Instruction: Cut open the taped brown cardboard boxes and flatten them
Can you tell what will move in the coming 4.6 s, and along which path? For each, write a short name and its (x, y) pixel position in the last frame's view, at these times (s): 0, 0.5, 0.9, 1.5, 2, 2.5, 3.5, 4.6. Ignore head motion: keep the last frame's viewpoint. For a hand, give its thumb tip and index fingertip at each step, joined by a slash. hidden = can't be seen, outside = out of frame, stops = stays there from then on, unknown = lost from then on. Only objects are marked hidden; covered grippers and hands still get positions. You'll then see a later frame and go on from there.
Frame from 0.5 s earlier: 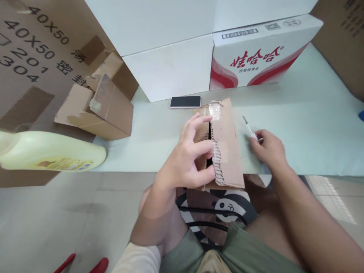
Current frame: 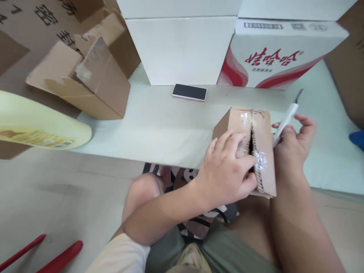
white utility knife: (286, 124) (344, 127) (319, 138) (318, 127) (319, 157) (304, 169) (309, 166) (298, 172)
left hand: (253, 175)/(255, 171) (258, 183)/(253, 166) (258, 183)/(252, 166) (258, 188)/(256, 171) (256, 185)/(253, 170) (258, 187)/(255, 169) stops
right hand: (281, 131)/(296, 121) (335, 124)/(328, 124) (271, 139)/(274, 135) (321, 129)/(319, 127) (293, 138)/(307, 151) (263, 144)/(281, 152) (271, 143)/(281, 146) (265, 149)/(265, 160)

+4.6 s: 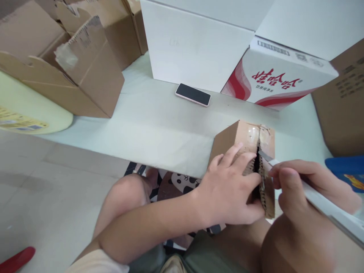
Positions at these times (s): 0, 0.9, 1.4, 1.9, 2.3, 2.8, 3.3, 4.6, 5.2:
taped brown cardboard box with torn seam: (246, 159) (245, 158) (245, 157) (245, 157) (245, 157) (245, 157) (244, 157) (248, 157) (255, 162)
white utility knife: (316, 199) (306, 206) (302, 204) (300, 202) (298, 203) (295, 203) (295, 202) (306, 202) outside
left hand: (263, 205)/(257, 185) (259, 199)/(262, 172) (259, 199)/(263, 172) (261, 198)/(263, 171) (259, 199)/(262, 174) (259, 199)/(261, 177) (259, 200)/(261, 177) (257, 198)/(261, 175) (251, 189)/(251, 183)
right hand: (280, 168)/(277, 180) (266, 166)/(265, 174) (260, 166)/(259, 172) (259, 165)/(258, 171) (257, 165)/(256, 172) (257, 166)/(256, 172) (256, 165)/(256, 172) (260, 164)/(260, 171) (309, 155)/(291, 165)

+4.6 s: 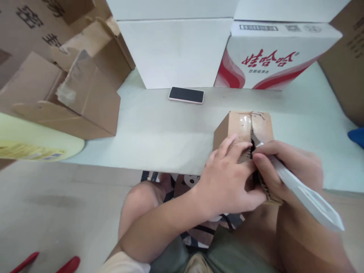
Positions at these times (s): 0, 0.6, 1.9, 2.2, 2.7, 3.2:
taped brown cardboard box with torn seam: (246, 148) (254, 152) (211, 123) (204, 95) (211, 105) (219, 128)
white utility knife: (299, 187) (352, 166) (243, 131) stops
left hand: (260, 188)/(263, 164) (253, 180)/(253, 173) (177, 120)/(176, 119) (207, 147)/(188, 140) (202, 138)/(187, 137) (191, 121)/(188, 120)
right hand: (254, 154)/(256, 160) (305, 136)/(289, 149) (247, 142)/(234, 140) (234, 145)/(229, 139) (230, 147)/(225, 144) (247, 145)/(238, 129)

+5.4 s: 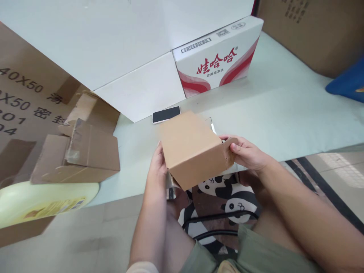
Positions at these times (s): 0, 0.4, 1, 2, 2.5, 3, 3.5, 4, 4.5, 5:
taped brown cardboard box with torn seam: (193, 150) (190, 150) (157, 142) (146, 154) (154, 142) (184, 138) (185, 141) (188, 145) (174, 133) (190, 132)
white utility knife: (213, 129) (213, 129) (213, 129) (207, 141) (214, 132) hidden hidden hidden hidden hidden
right hand: (228, 145)/(216, 140) (229, 142)/(218, 139) (214, 151)/(210, 151) (217, 158)/(212, 140) (219, 143)/(214, 137) (206, 152)/(206, 150) (220, 145)/(213, 139) (219, 139)/(219, 129) (214, 150)/(213, 146) (210, 150)/(209, 140)

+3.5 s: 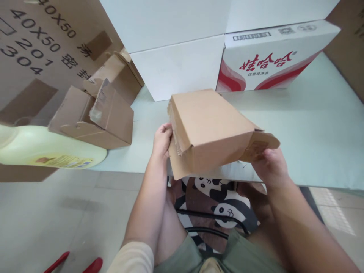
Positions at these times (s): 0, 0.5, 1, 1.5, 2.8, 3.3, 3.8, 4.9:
taped brown cardboard box with torn seam: (213, 133) (216, 139) (207, 121) (219, 125) (217, 149) (211, 147) (216, 152) (327, 103)
right hand: (261, 148)/(249, 139) (257, 142)/(254, 131) (251, 150)/(244, 147) (238, 150)/(236, 140) (265, 135)/(255, 136) (250, 140)/(243, 138) (245, 140)/(242, 133) (338, 150)/(357, 160)

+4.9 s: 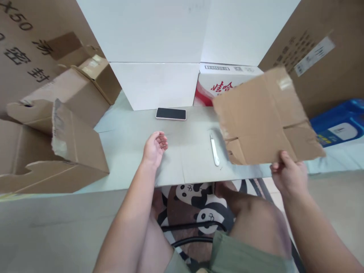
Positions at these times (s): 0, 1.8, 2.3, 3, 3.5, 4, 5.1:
taped brown cardboard box with torn seam: (266, 120) (158, 143) hidden hidden hidden hidden hidden
white utility knife: (215, 150) (215, 150) (215, 150) (217, 149) (218, 149) (216, 148) (204, 149)
brown cardboard box with open flaps: (51, 152) (47, 152) (130, 140) (195, 132) (172, 116) (177, 118) (182, 114)
right hand: (276, 150)/(286, 155) (80, 150)/(78, 160) unknown

